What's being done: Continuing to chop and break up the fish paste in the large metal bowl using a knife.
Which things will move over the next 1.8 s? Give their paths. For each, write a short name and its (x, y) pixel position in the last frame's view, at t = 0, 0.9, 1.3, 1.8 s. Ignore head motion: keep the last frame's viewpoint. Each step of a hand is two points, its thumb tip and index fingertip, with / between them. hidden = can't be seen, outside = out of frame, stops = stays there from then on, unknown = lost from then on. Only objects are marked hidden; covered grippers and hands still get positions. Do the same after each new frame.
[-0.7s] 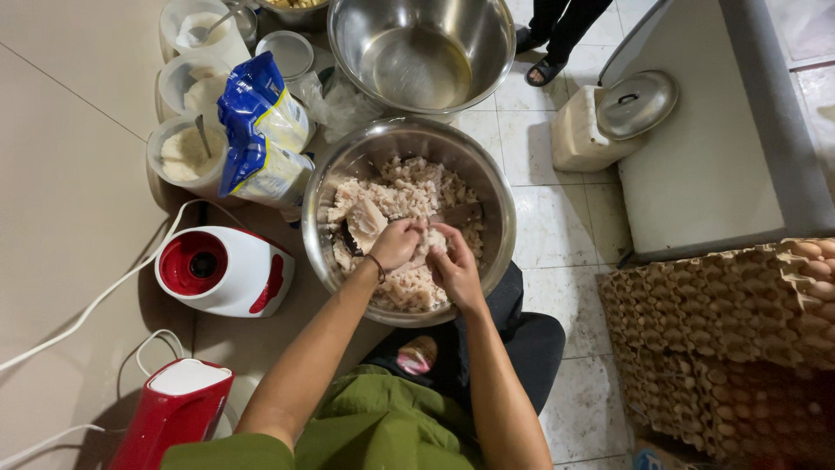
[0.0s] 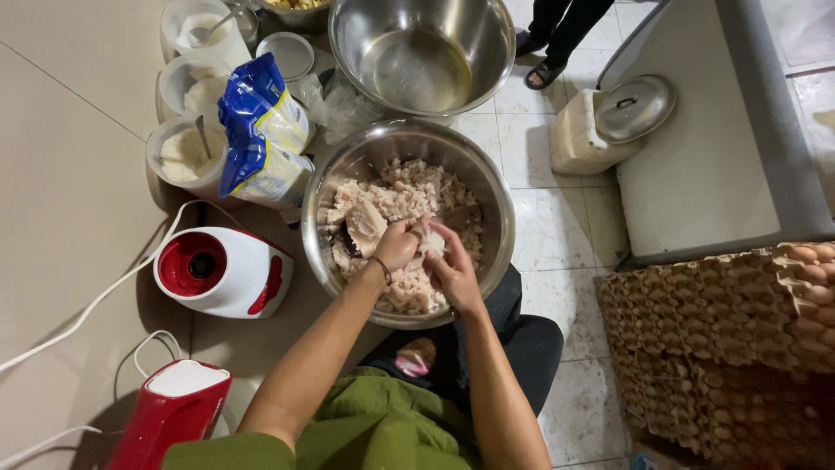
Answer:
left hand: (426, 225)/(431, 237) (417, 230)/(418, 218) (412, 220)/(420, 228) (425, 229)/(431, 233)
right hand: (429, 252)/(431, 224) (438, 245)/(449, 241) (436, 245)/(448, 218) (435, 247)/(432, 231)

